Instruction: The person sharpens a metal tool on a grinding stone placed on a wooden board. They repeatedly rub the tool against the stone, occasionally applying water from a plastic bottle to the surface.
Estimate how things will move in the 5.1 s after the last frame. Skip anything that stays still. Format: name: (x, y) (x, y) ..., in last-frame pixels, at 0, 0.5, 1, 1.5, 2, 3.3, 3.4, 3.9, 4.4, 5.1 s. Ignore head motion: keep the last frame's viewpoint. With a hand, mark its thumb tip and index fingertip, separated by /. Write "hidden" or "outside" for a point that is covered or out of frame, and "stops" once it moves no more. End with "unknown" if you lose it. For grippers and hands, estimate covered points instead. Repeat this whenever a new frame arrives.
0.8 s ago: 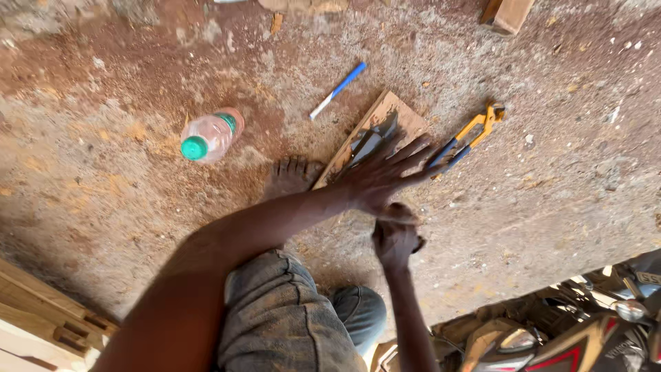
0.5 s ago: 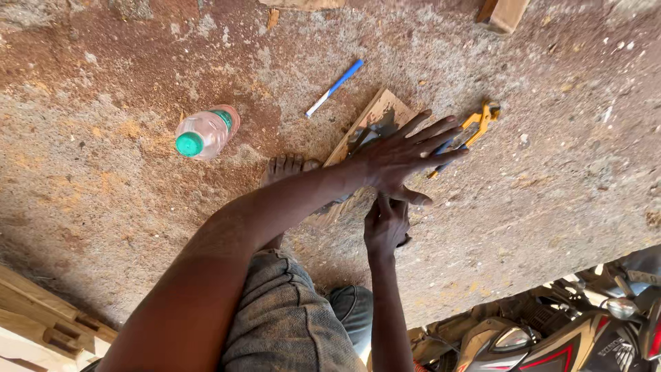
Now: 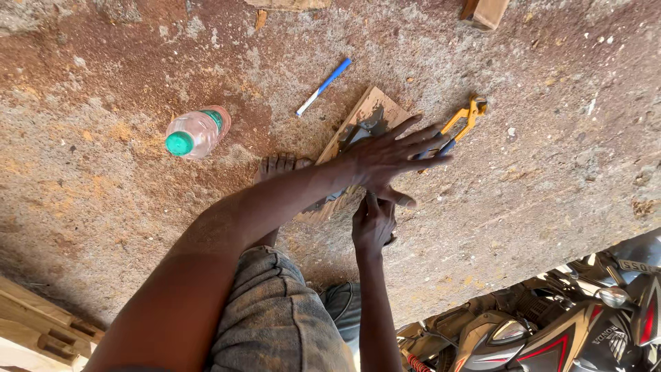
metal chisel with dark handle: (376, 210) (369, 216) (358, 227) (349, 240) (346, 244) (363, 235) (365, 233) (366, 232) (385, 210) (377, 207)
left hand: (405, 220)/(441, 168) (396, 224)/(434, 175) (391, 231)/(430, 180) (385, 233)/(423, 185) (379, 240)/(427, 185) (388, 183)/(383, 184) (386, 175)/(375, 185) (385, 183)/(385, 177) (377, 169)/(388, 178) (377, 172)/(388, 165)
right hand: (365, 192)/(363, 186) (357, 199)/(358, 188) (348, 206)/(344, 200) (342, 209)/(342, 196) (339, 214)/(337, 205) (370, 223)/(348, 202) (369, 224)/(347, 203) (374, 221)/(351, 201) (375, 215)/(386, 197) (369, 215)/(381, 197)

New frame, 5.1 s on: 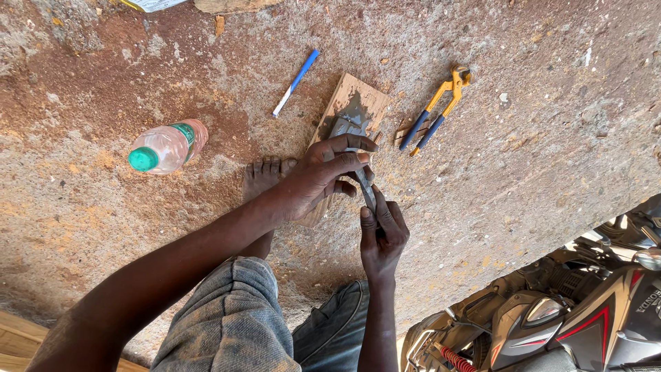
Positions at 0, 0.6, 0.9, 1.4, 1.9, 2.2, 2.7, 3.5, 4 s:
metal chisel with dark handle: (370, 196) (368, 195) (365, 198) (354, 235) (363, 227) (386, 210) (383, 207) (352, 217) (360, 238)
left hand: (361, 159)/(374, 151) (364, 155)/(374, 150) (362, 148)/(373, 150) (321, 136)/(336, 142) (380, 210)/(400, 165) (403, 213)/(429, 163) (401, 206)/(425, 147) (391, 221)/(423, 166) (381, 238)/(397, 199)
right hand: (364, 207)/(375, 186) (364, 205)/(375, 185) (362, 208)/(372, 187) (373, 219)/(339, 216) (358, 194)/(351, 191) (364, 191)/(365, 187) (362, 191)/(363, 203) (345, 198)/(341, 203) (370, 217)/(364, 209)

